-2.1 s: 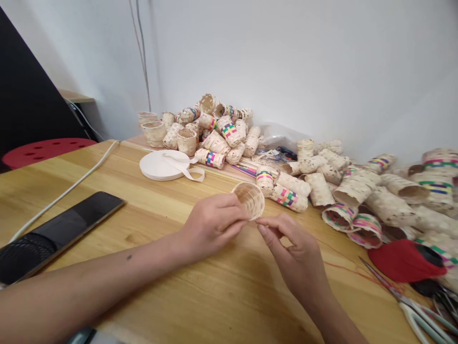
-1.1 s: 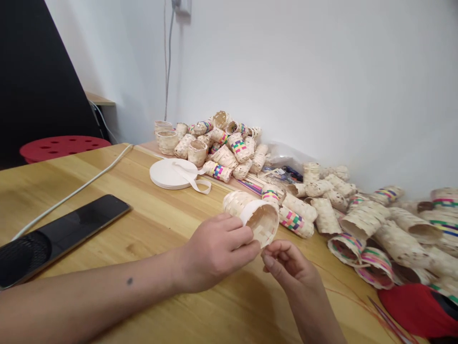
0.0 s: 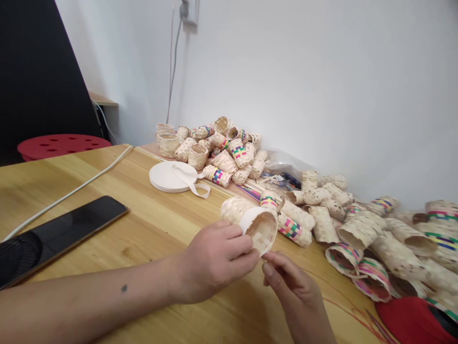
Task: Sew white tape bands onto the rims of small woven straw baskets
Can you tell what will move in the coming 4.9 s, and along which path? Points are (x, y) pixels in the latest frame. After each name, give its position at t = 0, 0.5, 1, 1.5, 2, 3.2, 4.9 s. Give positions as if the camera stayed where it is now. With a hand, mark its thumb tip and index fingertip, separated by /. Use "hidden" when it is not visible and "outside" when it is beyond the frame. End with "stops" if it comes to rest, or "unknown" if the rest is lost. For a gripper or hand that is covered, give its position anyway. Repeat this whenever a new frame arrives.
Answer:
small woven straw basket with white tape rim: (250, 224) (252, 225) (252, 227) (249, 251) (252, 256) (254, 270) (246, 285)
needle with red thread: (263, 258) (263, 260) (262, 261) (270, 257) (272, 264) (272, 276) hidden
left hand: (256, 261)/(254, 259) (255, 262)/(250, 262) (255, 258)/(252, 259) (254, 245)/(255, 247) (257, 255)/(257, 259) (260, 273)/(257, 274) (253, 286)/(251, 289)
right hand: (264, 266)/(258, 261) (263, 265)/(259, 267) (263, 263)/(259, 264) (272, 260)/(275, 257) (276, 270)/(275, 272) (278, 269)/(272, 276) unknown

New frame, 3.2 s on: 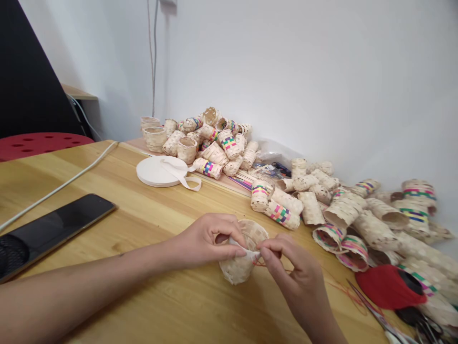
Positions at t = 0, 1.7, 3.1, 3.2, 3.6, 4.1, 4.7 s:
small woven straw basket with white tape rim: (242, 252) (234, 266) stops
needle with red thread: (259, 256) hidden (253, 269) (269, 251) (273, 257) (276, 244) (292, 238)
left hand: (247, 255)/(246, 256) (240, 266)/(239, 269) stops

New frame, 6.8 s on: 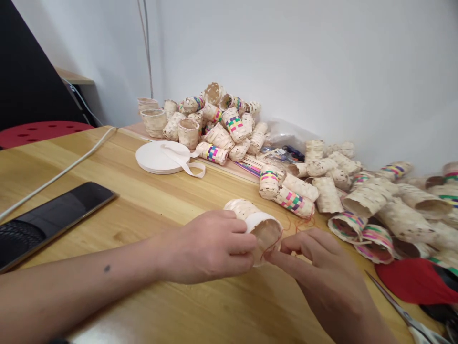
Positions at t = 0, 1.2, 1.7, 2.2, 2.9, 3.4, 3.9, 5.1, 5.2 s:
small woven straw basket with white tape rim: (255, 227) (246, 264) (244, 271) (245, 266) (236, 234) (214, 179) (228, 186) (243, 196) (248, 201)
needle with red thread: (270, 248) (262, 266) (261, 257) (263, 241) (238, 215) (262, 232) (282, 246) (297, 253) (298, 254)
left hand: (253, 262)/(240, 261) (249, 275)/(253, 279) (248, 267)/(249, 269) (247, 259)/(246, 260) (247, 218)/(246, 221) (220, 177)/(223, 181) (234, 191)/(238, 196) (239, 210)/(243, 213) (241, 215)/(245, 219)
right hand: (289, 250)/(266, 257) (277, 251)/(265, 274) (266, 238)/(265, 268) (265, 230)/(259, 234) (249, 228)/(237, 233) unknown

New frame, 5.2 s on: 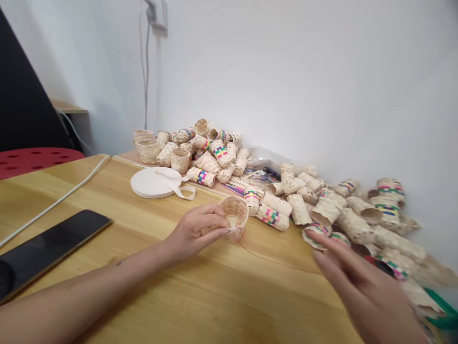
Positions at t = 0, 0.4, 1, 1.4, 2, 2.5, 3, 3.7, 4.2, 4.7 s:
small woven straw basket with white tape rim: (232, 218) (236, 220) (240, 233) (240, 229) (238, 232) (249, 260) (231, 222) (222, 205) (220, 204) (229, 216)
needle with red thread: (272, 258) (247, 239) (265, 245) (250, 243) (268, 240) (275, 258) (264, 230) (254, 242) hidden hidden
left hand: (227, 229)/(230, 232) (230, 236)/(233, 241) (234, 244)/(237, 248) (233, 242)/(236, 246) (233, 242)/(235, 246) (242, 276)/(244, 281) (231, 227)/(231, 232) (225, 220)/(224, 224) (222, 215)/(220, 222) (229, 236)/(233, 236)
right hand: (300, 247)/(294, 232) (249, 233)/(248, 240) (281, 225)/(280, 231) (250, 241)/(248, 243) (299, 226)/(298, 235) (296, 220)/(293, 229) (269, 226)/(266, 222) (262, 252)/(264, 265) unknown

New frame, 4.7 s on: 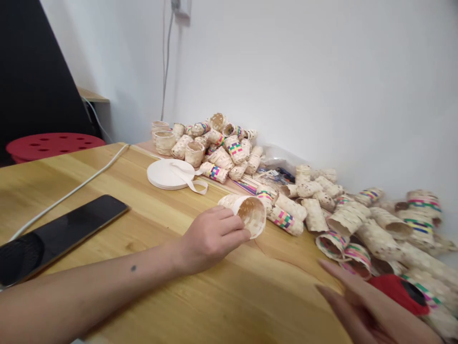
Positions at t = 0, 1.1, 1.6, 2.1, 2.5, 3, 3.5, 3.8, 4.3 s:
small woven straw basket with white tape rim: (245, 215) (247, 242) (248, 241) (248, 220) (250, 223) (246, 216) (245, 221) (248, 231) (244, 279)
needle with red thread: hidden (267, 240) (264, 241) (261, 242) (263, 253) (258, 245) (264, 240) (257, 255) (277, 263)
left hand: (244, 236)/(248, 237) (252, 238)/(251, 240) (252, 239)/(253, 242) (248, 240)/(253, 241) (251, 254)/(256, 249) (249, 246)/(252, 241) (250, 250)/(247, 247) (254, 265)/(246, 263) (249, 287)/(256, 290)

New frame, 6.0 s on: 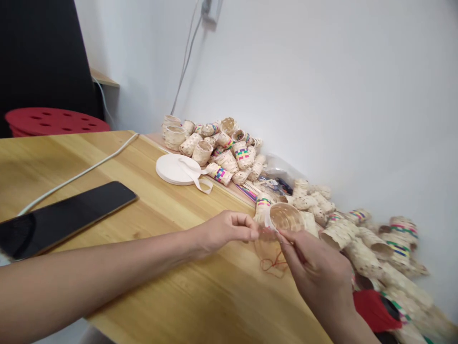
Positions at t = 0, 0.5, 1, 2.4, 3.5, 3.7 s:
small woven straw basket with white tape rim: (279, 231) (358, 249) (287, 248) (242, 260) stops
needle with red thread: (268, 254) (276, 256) (243, 229) (271, 262) (255, 259) (252, 261)
left hand: (263, 237)/(255, 238) (236, 192)/(223, 197) (227, 181)/(237, 176) (254, 257)/(251, 263) (251, 253)/(248, 259) (252, 249)/(250, 256)
right hand: (283, 238)/(278, 239) (361, 255)/(353, 253) (313, 256)/(306, 258) (334, 229)/(334, 227) (299, 247)/(294, 234) (266, 260)/(257, 250)

